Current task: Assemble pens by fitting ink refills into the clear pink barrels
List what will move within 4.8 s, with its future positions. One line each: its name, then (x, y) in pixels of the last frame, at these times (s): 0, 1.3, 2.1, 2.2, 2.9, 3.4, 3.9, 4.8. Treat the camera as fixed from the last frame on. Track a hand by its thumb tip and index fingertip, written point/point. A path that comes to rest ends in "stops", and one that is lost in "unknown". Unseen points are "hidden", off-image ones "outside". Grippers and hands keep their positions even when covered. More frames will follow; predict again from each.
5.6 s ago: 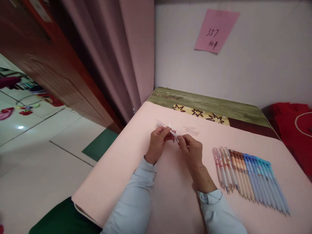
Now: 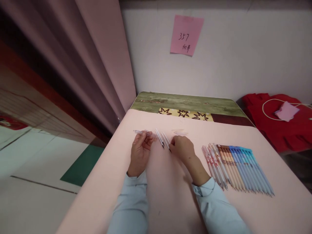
clear pink pen barrel: (143, 133) (150, 135) (141, 133) (141, 133) (141, 135) (140, 134) (138, 133) (142, 133)
white ink refill: (167, 141) (155, 138) (148, 135) (148, 135) (148, 137) (146, 135) (145, 135) (149, 135)
clear pink pen tip section: hidden hidden (179, 136) (179, 135) (179, 137) (179, 138) (167, 139) (164, 140)
left hand: (146, 132)/(146, 133) (153, 135)/(156, 135) (140, 132)/(143, 132) (140, 132)/(143, 132) (140, 134)/(143, 132) (140, 133)/(143, 132) (141, 133)/(144, 131) (145, 134)/(148, 130)
right hand: (175, 145)/(173, 145) (166, 143)/(163, 143) (184, 138)/(184, 139) (185, 137)/(185, 136) (184, 140)/(184, 138) (184, 141)/(184, 139) (171, 141)/(170, 141) (166, 143)/(166, 143)

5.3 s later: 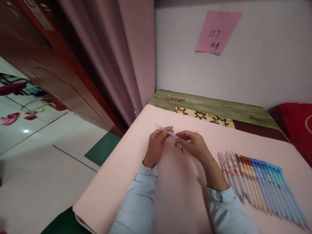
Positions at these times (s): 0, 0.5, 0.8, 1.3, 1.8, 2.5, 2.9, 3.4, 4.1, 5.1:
clear pink pen barrel: (164, 129) (157, 127) (158, 128) (160, 128) (160, 128) (161, 128) (162, 129) (162, 129) (231, 159) (221, 167)
clear pink pen tip section: (176, 137) (176, 135) (175, 135) (176, 133) (174, 134) (173, 134) (173, 135) (174, 136) (236, 185) (223, 187)
left hand: (168, 131)/(170, 128) (157, 127)/(159, 125) (160, 127)/(162, 126) (161, 127)/(163, 127) (162, 127)/(163, 128) (163, 127)/(165, 128) (164, 127)/(166, 128) (165, 128)/(167, 129) (239, 157)/(221, 139) (232, 150)/(229, 149)
right hand: (176, 140)/(175, 139) (179, 139)/(179, 139) (178, 139)/(178, 139) (176, 134)/(177, 133) (173, 134)/(176, 132) (174, 133)/(175, 140) (171, 136)/(175, 139) (172, 137)/(176, 140) unknown

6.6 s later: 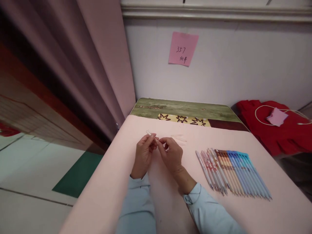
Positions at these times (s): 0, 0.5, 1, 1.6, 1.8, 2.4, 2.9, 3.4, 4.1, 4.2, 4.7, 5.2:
clear pink pen barrel: (154, 136) (142, 134) (142, 136) (150, 135) (148, 136) (146, 135) (152, 135) (152, 135) (141, 135) (142, 135) (144, 136) (144, 135)
white ink refill: hidden (166, 148) (164, 146) (168, 139) (163, 142) (163, 145) (161, 140) (158, 139) (147, 135) (146, 134) (152, 136) (153, 136)
clear pink pen tip section: hidden hidden hidden hidden hidden hidden hidden hidden (184, 136) (181, 139) (175, 139) (169, 138)
left hand: (155, 136)/(156, 136) (138, 132)/(142, 134) (137, 132)/(140, 134) (151, 133)/(152, 135) (148, 134)/(150, 135) (147, 134)/(149, 136) (154, 136)/(155, 135) (157, 135)/(158, 137) (141, 133)/(144, 135) (139, 135)/(142, 134) (145, 133)/(149, 135) (147, 133)/(150, 135)
right hand: (159, 141)/(159, 143) (193, 136)/(192, 139) (170, 156)/(173, 153) (175, 148)/(174, 152) (173, 151)/(172, 153) (175, 150)/(174, 152) (171, 145)/(172, 147) (170, 144)/(172, 146) (185, 133)/(186, 136) (184, 138)/(186, 141) (180, 142)/(180, 142) (174, 141)/(173, 139)

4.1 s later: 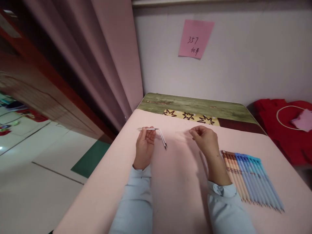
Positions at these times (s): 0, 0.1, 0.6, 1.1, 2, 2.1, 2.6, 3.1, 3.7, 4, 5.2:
clear pink pen barrel: (145, 129) (145, 129) (148, 130) (148, 129) (156, 128) (156, 128) (154, 128) (154, 129) (156, 129) (156, 129) (168, 124)
clear pink pen tip section: (188, 133) (185, 136) (178, 135) (172, 133) (170, 133) (169, 133) (168, 133) (167, 133) (168, 134) (169, 135) (187, 141)
left hand: (145, 127)/(148, 128) (143, 128)/(146, 128) (149, 127)/(152, 129) (150, 127)/(153, 130) (158, 128)/(161, 130) (158, 127)/(161, 129) (156, 127)/(159, 129) (157, 127)/(159, 130) (157, 128)/(160, 130) (158, 128)/(160, 130) (180, 123)/(174, 124)
right hand: (190, 130)/(190, 133) (189, 135)/(190, 138) (183, 139)/(183, 138) (177, 137)/(176, 135) (170, 135)/(171, 134) (170, 133)/(171, 137) (168, 134)/(171, 136) (167, 134)/(170, 138) (166, 135)/(169, 136) (169, 132)/(169, 141) (184, 123)/(169, 135)

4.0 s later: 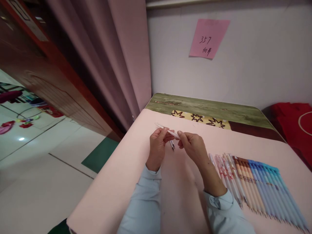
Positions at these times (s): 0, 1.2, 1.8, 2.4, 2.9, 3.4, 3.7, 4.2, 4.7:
clear pink pen barrel: (165, 129) (178, 124) (155, 124) (219, 164) (214, 170) stops
clear pink pen tip section: (177, 136) (198, 144) (170, 137) (199, 167) (222, 192) (222, 192) (222, 192) hidden hidden
white ink refill: hidden hidden hidden hidden (173, 138) (170, 137) (173, 136) (175, 131) (173, 133)
left hand: (167, 128)/(169, 130) (192, 124)/(185, 124) (163, 123)/(158, 125) (230, 167)/(221, 152) (148, 130)/(146, 130) (156, 139)/(161, 135) (158, 140)/(161, 138) (157, 132)/(155, 130) (156, 131)/(155, 130)
right hand: (178, 133)/(177, 141) (194, 125)/(177, 136) (172, 133)/(166, 143) (161, 144)/(161, 147) (179, 137)/(178, 138) (173, 143)/(174, 144) (175, 143)/(176, 146) (179, 135)/(179, 136) (178, 137)/(178, 139)

